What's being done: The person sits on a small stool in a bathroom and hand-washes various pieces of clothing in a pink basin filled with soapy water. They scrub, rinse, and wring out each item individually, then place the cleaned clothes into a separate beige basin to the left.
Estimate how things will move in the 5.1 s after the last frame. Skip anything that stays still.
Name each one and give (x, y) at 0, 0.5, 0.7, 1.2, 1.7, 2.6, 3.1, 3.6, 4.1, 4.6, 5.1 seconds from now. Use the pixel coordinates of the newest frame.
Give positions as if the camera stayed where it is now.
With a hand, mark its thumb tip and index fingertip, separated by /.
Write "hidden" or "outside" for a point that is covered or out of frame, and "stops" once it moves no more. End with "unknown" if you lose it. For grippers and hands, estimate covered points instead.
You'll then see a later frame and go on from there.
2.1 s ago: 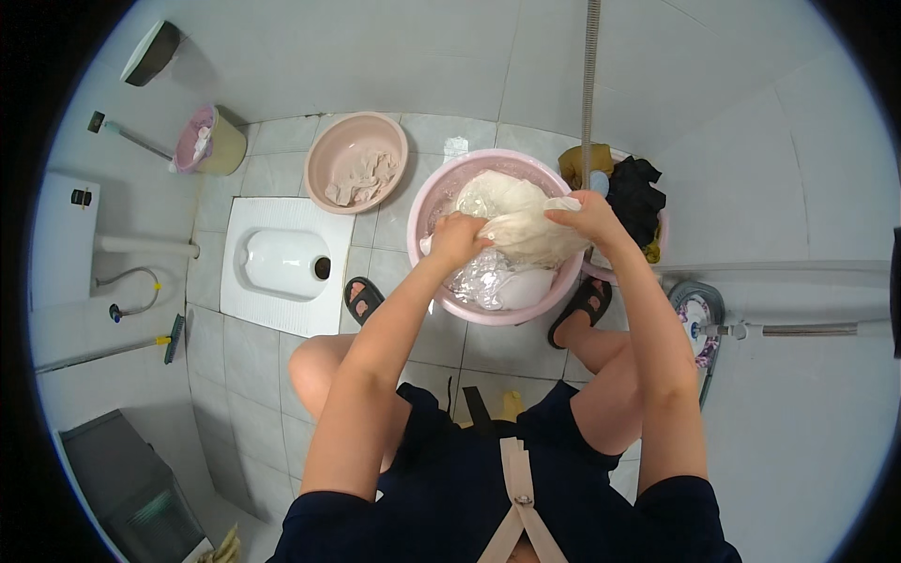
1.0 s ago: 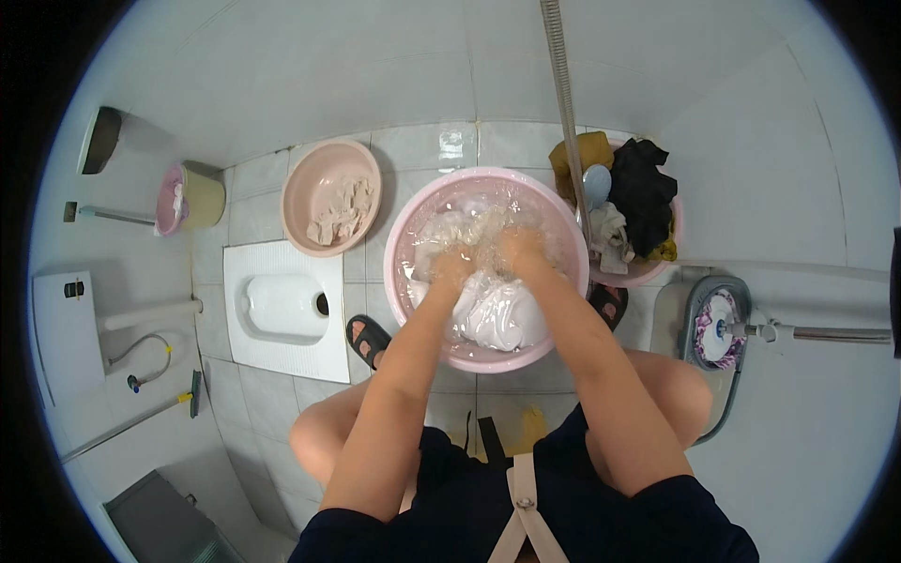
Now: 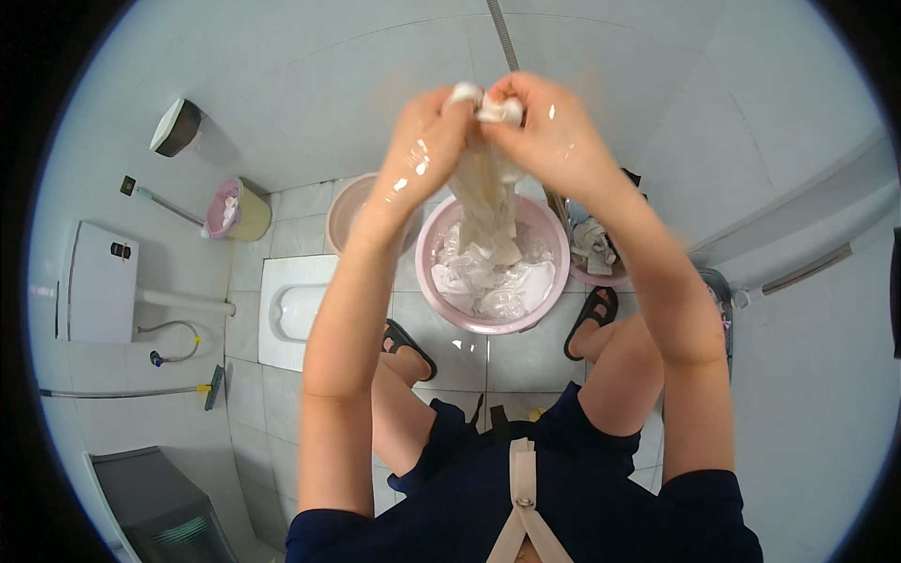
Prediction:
cream white garment: (486, 176) (488, 248) (489, 242) (481, 253) (485, 254) (469, 274) (499, 236) (494, 248) (480, 253) (478, 225) (477, 254)
left hand: (464, 106)/(477, 125) (479, 250)/(465, 248) (453, 248)/(461, 248) (452, 246)/(472, 243) (456, 252)/(477, 244) (444, 249)/(472, 241) (487, 237)/(477, 231) (489, 303)/(486, 301) (485, 308)/(514, 321) (429, 254)/(471, 256) (435, 232)/(475, 224)
right hand: (486, 132)/(492, 90) (492, 267)/(493, 242) (487, 250)/(488, 241) (420, 318)/(427, 299) (524, 211)/(521, 206) (471, 271)/(477, 247) (500, 196)/(495, 200) (490, 246)/(476, 218) (490, 212)/(476, 230) (492, 229)/(494, 211) (497, 275)/(501, 250)

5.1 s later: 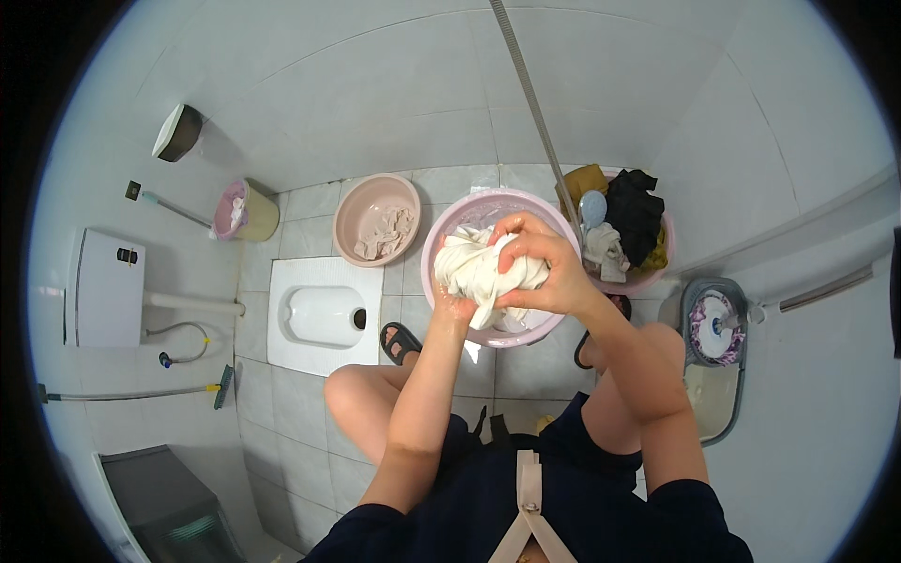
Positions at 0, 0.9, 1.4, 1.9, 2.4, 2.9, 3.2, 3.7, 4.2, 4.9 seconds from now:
cream white garment: (481, 270) (500, 263) (494, 244) (473, 231) (482, 219) (486, 249) (471, 248) (512, 278) (516, 295) (513, 199)
left hand: (440, 242)/(482, 235) (508, 288)/(512, 273) (516, 307)/(527, 307) (478, 200)/(464, 155) (405, 143)/(438, 132) (498, 251)/(506, 216) (457, 259)/(511, 224) (520, 276)/(544, 269) (534, 246)/(528, 237) (444, 204)/(465, 214)
right hand: (500, 299)/(504, 273) (499, 215)/(484, 219) (498, 204)/(479, 223) (480, 266)/(504, 142) (506, 234)/(499, 188) (480, 221)/(501, 192) (541, 180)/(501, 155) (488, 235)/(495, 216) (490, 216)/(491, 201) (495, 220)/(491, 196)

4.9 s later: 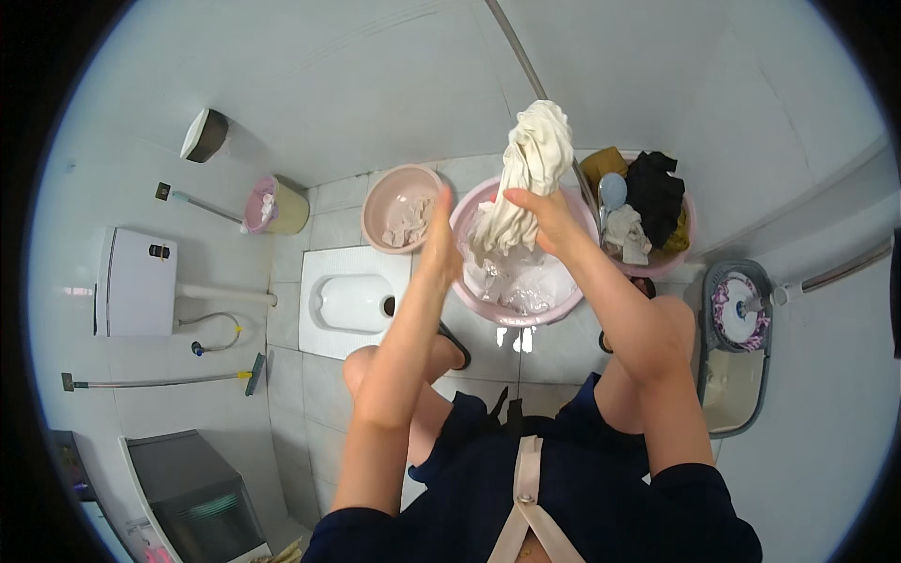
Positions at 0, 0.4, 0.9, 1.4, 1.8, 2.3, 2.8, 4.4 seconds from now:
cream white garment: (527, 176) (517, 199) (524, 171) (533, 176) (534, 188) (480, 212) (494, 229) (406, 197)
left hand: (462, 182)/(485, 193) (476, 226)/(492, 210) (436, 213)/(479, 205) (464, 194)/(480, 183) (524, 247)/(531, 239) (527, 315)/(532, 309) (522, 323)/(524, 304) (517, 298)/(513, 295)
right hand: (510, 195)/(506, 174) (552, 166)/(515, 165) (507, 208)/(506, 170) (508, 203)/(519, 172) (512, 191)/(501, 203) (482, 252)/(476, 239) (490, 251)/(489, 248) (548, 298)/(546, 286)

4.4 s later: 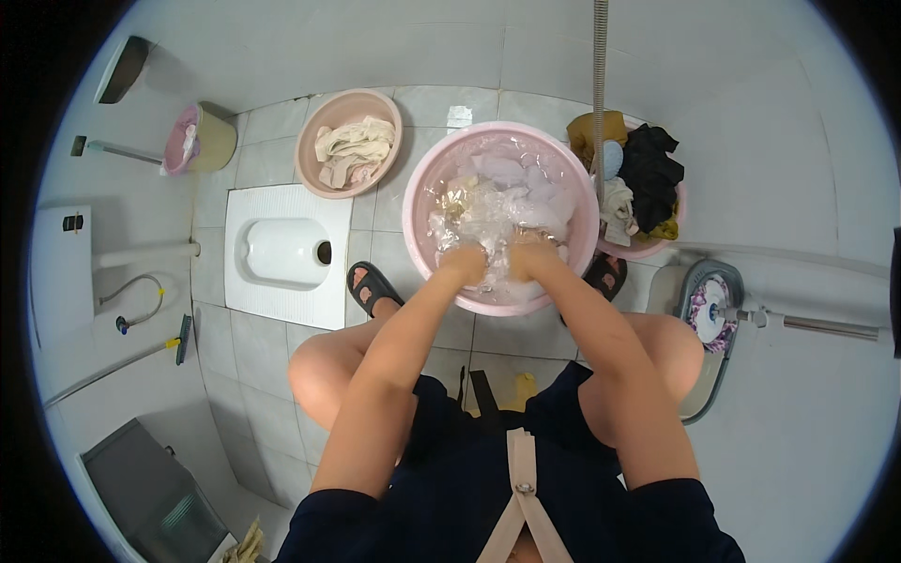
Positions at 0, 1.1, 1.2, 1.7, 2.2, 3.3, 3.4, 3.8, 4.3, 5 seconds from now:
small pale yellow garment: (458, 200) (471, 200) (453, 205) (497, 179) (474, 215) (498, 220) (486, 218) (479, 228) (486, 218) (494, 253)
left hand: (483, 267)/(477, 261) (472, 228)/(467, 218) (465, 231)/(459, 222) (499, 153)/(503, 128) (455, 214)/(448, 199) (455, 198)/(491, 208) (459, 190)/(499, 203) (472, 197)/(499, 200) (467, 232)/(474, 225) (488, 226)/(509, 236)
right hand: (518, 271)/(516, 253) (515, 256)/(520, 246) (505, 259)/(509, 249) (524, 177)/(505, 182) (507, 196)/(517, 188) (528, 196)/(530, 196) (506, 208)/(508, 206) (487, 201)/(490, 210) (520, 188)/(524, 188) (488, 218)/(487, 209)

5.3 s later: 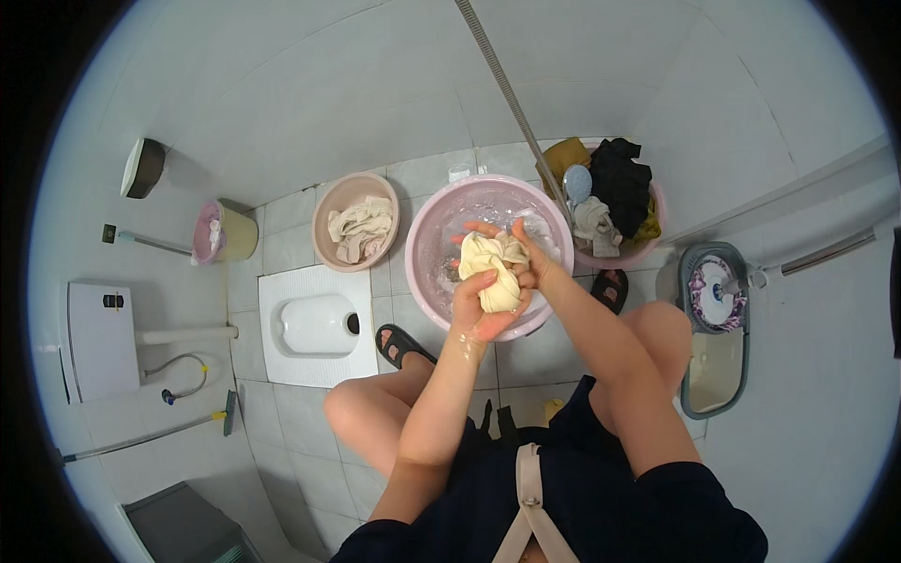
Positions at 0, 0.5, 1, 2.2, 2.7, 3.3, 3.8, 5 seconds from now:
small pale yellow garment: (493, 267) (499, 271) (504, 252) (368, 213) stops
light lavender garment: (511, 215) (511, 215) (511, 215) (511, 215) (511, 215) (478, 238) (449, 232) (439, 254)
left hand: (491, 273)/(508, 261) (510, 273)/(514, 278) (523, 261)/(517, 261) (450, 236)/(462, 216) (473, 262)/(463, 240) (456, 296)/(460, 283) (412, 238)/(409, 217) (426, 228)/(426, 213)
right hand: (520, 214)/(464, 223) (469, 249)/(486, 242) (496, 227)/(502, 231) (483, 302)/(482, 292) (500, 291)/(497, 274) (517, 301)/(516, 299) (500, 250)/(500, 219) (465, 252)/(464, 234)

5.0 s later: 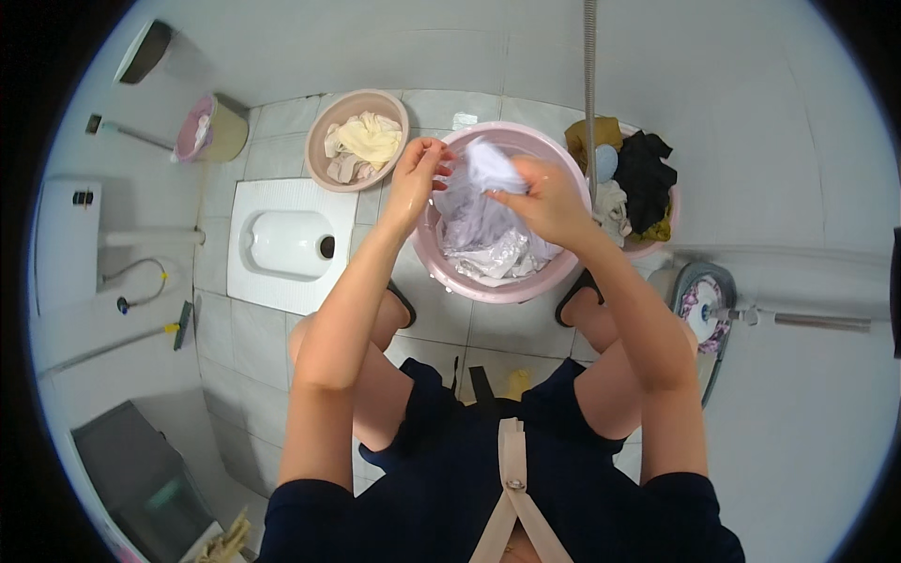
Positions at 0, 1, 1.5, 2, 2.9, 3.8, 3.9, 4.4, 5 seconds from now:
light lavender garment: (483, 201) (488, 209) (492, 211) (514, 216) (532, 174) (494, 238) (486, 240) (497, 206) (513, 213)
left hand: (441, 165)/(444, 148) (472, 189)/(468, 170) (465, 218)/(458, 220) (459, 225)/(463, 206) (477, 126)/(477, 120) (466, 263)/(455, 258) (434, 259)/(419, 249) (461, 181)/(454, 166) (472, 181)/(491, 180)
right hand: (488, 202)/(490, 183) (507, 214)/(500, 180) (526, 214)/(522, 200) (575, 203)/(575, 196) (673, 153)/(668, 161) (507, 220)/(483, 206) (521, 217)/(510, 205) (516, 157)/(524, 153) (478, 190)/(493, 179)

